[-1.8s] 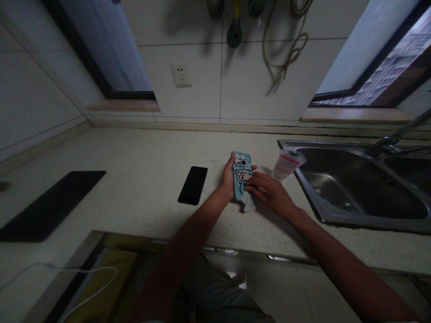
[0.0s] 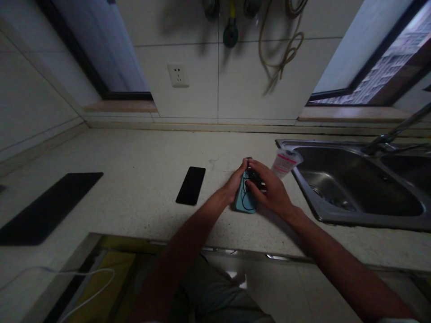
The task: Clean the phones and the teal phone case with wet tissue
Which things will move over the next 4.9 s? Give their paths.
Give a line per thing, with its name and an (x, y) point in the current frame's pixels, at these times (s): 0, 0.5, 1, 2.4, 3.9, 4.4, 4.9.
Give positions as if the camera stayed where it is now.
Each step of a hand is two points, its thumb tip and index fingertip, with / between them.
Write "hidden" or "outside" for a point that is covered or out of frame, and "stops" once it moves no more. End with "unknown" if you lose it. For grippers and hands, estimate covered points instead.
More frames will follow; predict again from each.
right hand: (249, 183)/(247, 163) (249, 185)/(243, 172) (255, 176)/(251, 165) (255, 178)/(249, 175) (252, 181)/(247, 168) (253, 180)/(246, 176) (255, 178)/(249, 175)

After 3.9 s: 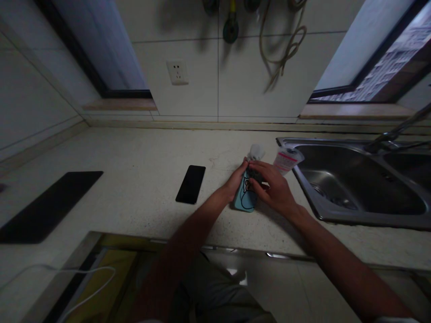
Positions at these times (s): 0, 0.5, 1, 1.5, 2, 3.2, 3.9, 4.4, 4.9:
teal cartoon phone case: (246, 188) (246, 188) (247, 186) (247, 185) (247, 185) (242, 178) (243, 179) (233, 190) (234, 190)
white wet tissue: (255, 154) (252, 162) (255, 160) (257, 160) (256, 160) (245, 162) (252, 164) (238, 175) (235, 174)
left hand: (247, 161)/(263, 165) (247, 158)/(263, 167) (247, 159)/(263, 166) (246, 160)/(263, 165) (246, 159)/(263, 165) (237, 154)/(253, 159) (239, 155)/(253, 161) (232, 161)/(240, 167) (227, 165)/(237, 167)
right hand: (252, 180)/(247, 166) (253, 179)/(246, 175) (255, 176)/(249, 174) (256, 176)/(250, 173) (255, 177)/(248, 173) (246, 185)/(239, 172) (257, 174)/(249, 170) (243, 190)/(234, 186) (244, 186)/(237, 182)

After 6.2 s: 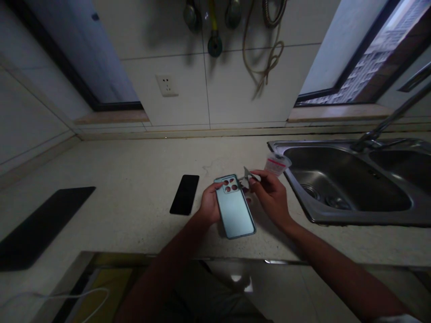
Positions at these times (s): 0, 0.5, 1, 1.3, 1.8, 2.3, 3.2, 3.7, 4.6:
teal cartoon phone case: (234, 206) (239, 224) (216, 203) (215, 203) (228, 217) (235, 229) (229, 223) (233, 228) (233, 228)
white wet tissue: (248, 177) (229, 195) (223, 216) (234, 208) (235, 192) (233, 194) (235, 207) (228, 204) (232, 196)
left hand: (225, 184)/(231, 182) (227, 178)/(238, 189) (202, 173)/(224, 175) (198, 171)/(221, 171) (218, 174)/(235, 184) (229, 178)/(239, 196) (230, 183)/(228, 182) (220, 184)/(221, 178) (202, 192)/(189, 180)
right hand: (251, 181)/(250, 175) (233, 198)/(222, 190) (233, 232)/(224, 235) (239, 219)/(238, 222) (237, 194)/(232, 192) (235, 195)/(227, 191) (236, 208)/(235, 209) (228, 206)/(229, 205) (232, 190)/(231, 189)

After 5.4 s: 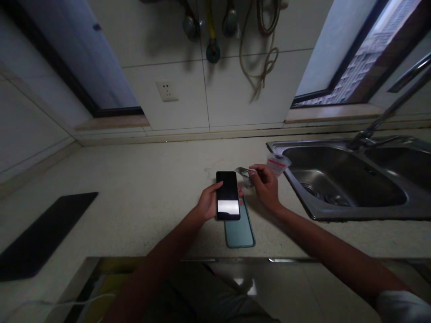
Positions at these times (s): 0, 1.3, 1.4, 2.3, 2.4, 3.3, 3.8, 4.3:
white smartphone with black screen: (228, 196) (224, 193) (227, 195) (229, 198) (227, 197) (214, 192) (212, 193) (220, 204)
white wet tissue: (246, 174) (218, 194) (219, 185) (231, 171) (232, 171) (221, 204) (218, 202) (221, 192)
left hand: (223, 183)/(236, 184) (213, 177)/(230, 179) (216, 177)/(230, 180) (229, 188)/(232, 184) (229, 186)/(231, 184) (208, 173)/(215, 186) (211, 176)/(217, 188) (214, 180)/(227, 185)
right hand: (252, 172)/(250, 170) (231, 210)/(219, 212) (231, 202)/(219, 202) (238, 179)/(228, 171) (238, 180)/(228, 171) (228, 213)/(217, 204) (225, 222)/(216, 217) (227, 201)/(218, 197)

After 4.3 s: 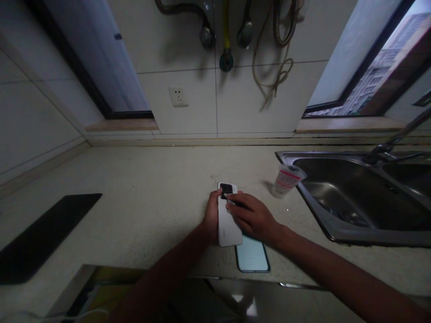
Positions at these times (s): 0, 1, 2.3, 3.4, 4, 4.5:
white smartphone with black screen: (229, 215) (238, 229) (228, 207) (235, 229) (235, 226) (235, 223)
white wet tissue: (230, 203) (226, 194) (239, 196) (233, 196) (231, 191) (232, 191)
left hand: (222, 189)/(236, 195) (221, 188)/(247, 195) (213, 182)/(235, 186) (225, 187)/(236, 203) (223, 187)/(244, 194) (223, 186)/(246, 195)
right hand: (235, 213)/(226, 207) (233, 209)/(221, 199) (242, 203)/(234, 199) (233, 215)/(224, 210) (234, 212)/(224, 206) (237, 206)/(226, 199)

